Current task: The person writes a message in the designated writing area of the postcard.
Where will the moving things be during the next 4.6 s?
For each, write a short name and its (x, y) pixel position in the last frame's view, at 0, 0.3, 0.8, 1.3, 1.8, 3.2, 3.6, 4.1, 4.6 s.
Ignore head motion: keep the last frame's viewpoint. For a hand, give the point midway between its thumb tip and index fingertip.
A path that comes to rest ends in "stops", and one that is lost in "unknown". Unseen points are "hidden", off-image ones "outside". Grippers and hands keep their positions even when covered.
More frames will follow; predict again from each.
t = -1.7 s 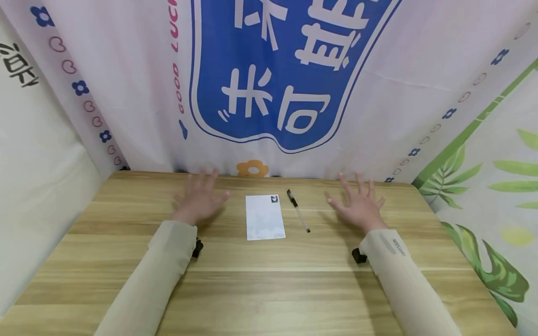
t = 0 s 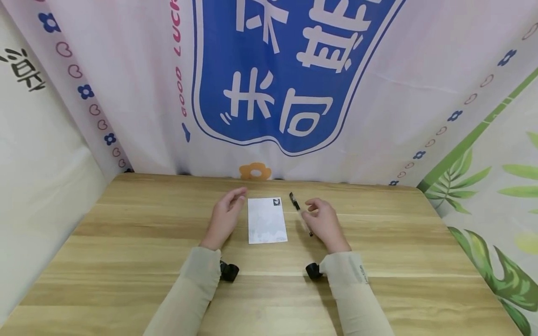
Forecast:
clear pen with black grip: (300, 213) (301, 214) (301, 214) (301, 214) (300, 216) (277, 217) (275, 218) (276, 216) (280, 208)
black pen cap: (293, 197) (293, 197) (292, 197) (292, 197) (290, 199) (257, 199) stops
left hand: (238, 192) (243, 197) (248, 203) (249, 207) (250, 208) (246, 202) stops
right hand: (296, 207) (295, 213) (296, 217) (296, 219) (295, 219) (275, 220) (273, 221) (274, 219) (279, 210)

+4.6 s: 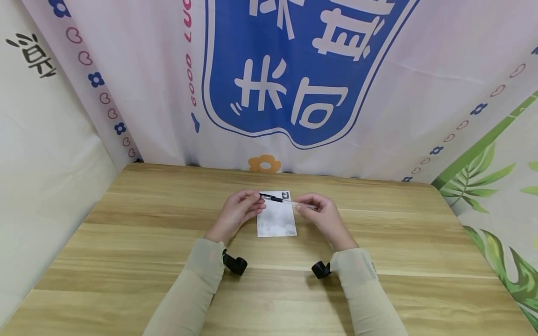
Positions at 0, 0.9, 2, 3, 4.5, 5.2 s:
clear pen with black grip: (290, 202) (299, 197) (303, 203) (302, 204) (332, 201) (325, 203)
black pen cap: (265, 196) (272, 197) (276, 202) (275, 203) (244, 189) (230, 192)
left hand: (253, 195) (261, 198) (267, 200) (262, 205) (233, 194) (221, 196)
right hand: (288, 203) (289, 195) (281, 201) (280, 202) (311, 196) (305, 199)

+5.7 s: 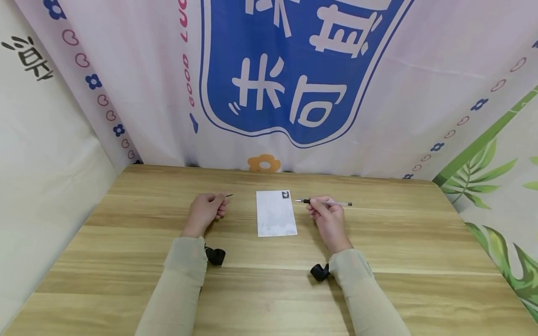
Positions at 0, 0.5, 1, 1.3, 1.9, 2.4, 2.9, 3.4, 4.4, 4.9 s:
clear pen with black grip: (324, 203) (323, 203) (322, 203) (322, 203) (322, 203) (322, 203) (322, 203) (321, 204) (309, 197) (294, 188)
black pen cap: (227, 196) (228, 199) (237, 208) stops
left hand: (219, 198) (219, 202) (218, 202) (219, 202) (238, 199) (254, 210) (255, 214) (254, 220) (257, 222) (256, 224)
right hand: (303, 199) (303, 200) (303, 201) (303, 201) (302, 201) (303, 201) (302, 201) (302, 201) (289, 195) (275, 187)

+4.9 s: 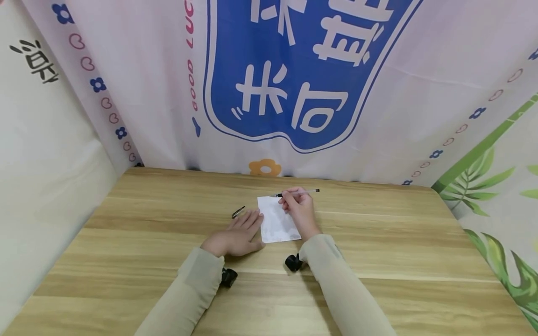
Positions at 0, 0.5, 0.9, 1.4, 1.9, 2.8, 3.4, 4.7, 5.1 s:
clear pen with black grip: (295, 193) (285, 188) (283, 190) stops
right hand: (276, 192) (266, 188) (265, 190) (266, 193) stops

